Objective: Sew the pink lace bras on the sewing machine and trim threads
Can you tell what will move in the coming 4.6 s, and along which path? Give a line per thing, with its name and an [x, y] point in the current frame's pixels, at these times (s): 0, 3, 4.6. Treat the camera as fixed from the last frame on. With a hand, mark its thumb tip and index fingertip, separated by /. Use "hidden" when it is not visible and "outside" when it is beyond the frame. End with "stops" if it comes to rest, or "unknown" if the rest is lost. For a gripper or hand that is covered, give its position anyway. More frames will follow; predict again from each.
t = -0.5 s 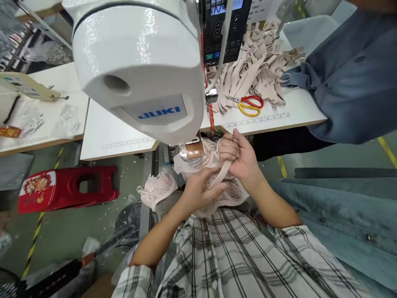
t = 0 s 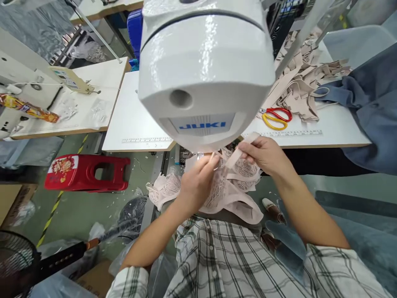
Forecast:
pink lace bra: [228, 187] [217, 183] [224, 182]
left hand: [218, 170]/[227, 162] [209, 160]/[216, 160] [201, 164]/[208, 160]

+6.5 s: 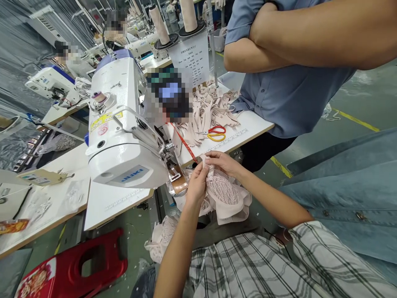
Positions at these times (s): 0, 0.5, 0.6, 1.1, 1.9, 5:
pink lace bra: [223, 195] [222, 195] [223, 196] [225, 196] [224, 207] [188, 196]
left hand: [210, 163]/[212, 157] [211, 165]/[211, 158] [211, 165]/[212, 158] [213, 166]/[212, 159] [213, 174]/[216, 168] [168, 198]/[163, 191]
right hand: [204, 163]/[203, 158] [203, 162]/[203, 158] [202, 161]/[203, 158] [202, 152]/[206, 158] [200, 167]/[202, 162] [170, 169]/[171, 168]

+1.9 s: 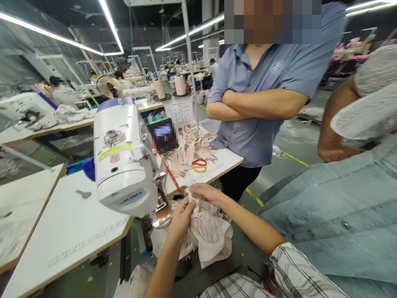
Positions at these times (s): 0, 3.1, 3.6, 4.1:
pink lace bra: [208, 232] [174, 225] [173, 234] [169, 235]
left hand: [199, 199]/[201, 195] [152, 228]/[148, 221] [150, 222]/[154, 228] [152, 221]/[152, 226]
right hand: [188, 193]/[189, 190] [157, 198]/[158, 197] unknown

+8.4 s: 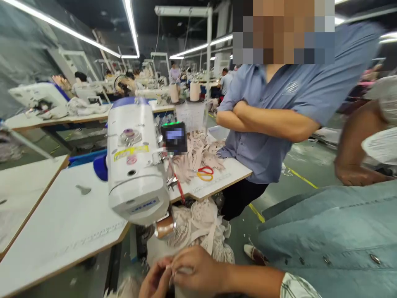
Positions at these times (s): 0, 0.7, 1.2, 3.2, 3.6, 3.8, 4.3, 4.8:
pink lace bra: [186, 290] [177, 265] [176, 262] [178, 237] [180, 232] [181, 231] [184, 227] [180, 231]
left hand: [175, 257]/[175, 261] [168, 252]/[171, 252] [172, 254]/[172, 253] [159, 236]/[165, 223] [159, 234]/[163, 231] [160, 232]/[164, 228] [163, 231]/[168, 220] [159, 232]/[162, 228]
right hand: [173, 276]/[170, 277] [175, 246]/[174, 250] [175, 248]/[177, 255] [175, 218]/[168, 215] unknown

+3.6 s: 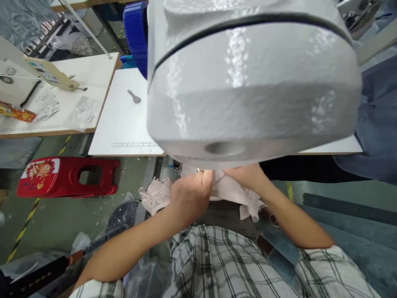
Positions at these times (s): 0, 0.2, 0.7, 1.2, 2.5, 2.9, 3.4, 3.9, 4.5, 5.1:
pink lace bra: [226, 189] [228, 188] [234, 187] [227, 188] [216, 214] [212, 221] [217, 218] [223, 224] [221, 222] [210, 227]
red and yellow scissors: [272, 124] [272, 124] [272, 124] [272, 124] [272, 124] [272, 124] [272, 124] [272, 124] [273, 141] [219, 208]
left hand: [202, 178]/[206, 177] [203, 177]/[207, 175] [207, 179]/[214, 169] [202, 177]/[205, 173] [189, 188]/[184, 195] [194, 190]/[195, 191] [199, 192]/[201, 188] [213, 189]/[209, 196] [199, 184]/[202, 190] [195, 190]/[203, 194]

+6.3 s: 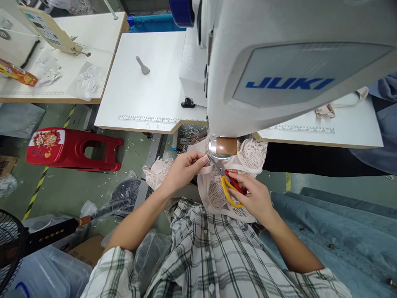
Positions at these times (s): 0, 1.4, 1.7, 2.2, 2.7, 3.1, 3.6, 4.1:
pink lace bra: [220, 195] [248, 179] [242, 164] [240, 162] [240, 162] [239, 161] [232, 162] [228, 161]
red and yellow scissors: [228, 181] [311, 113] [311, 113] hidden hidden hidden hidden hidden
left hand: [209, 156]/[207, 165] [233, 157]/[228, 165] [224, 153]/[226, 148] [221, 148]/[222, 148] [222, 149]/[223, 148] [216, 149]/[218, 146] [214, 148]/[217, 147] [213, 147]/[218, 147]
right hand: [228, 186]/[225, 174] [244, 145]/[243, 148] [236, 128]/[236, 127] [233, 122]/[233, 124] unknown

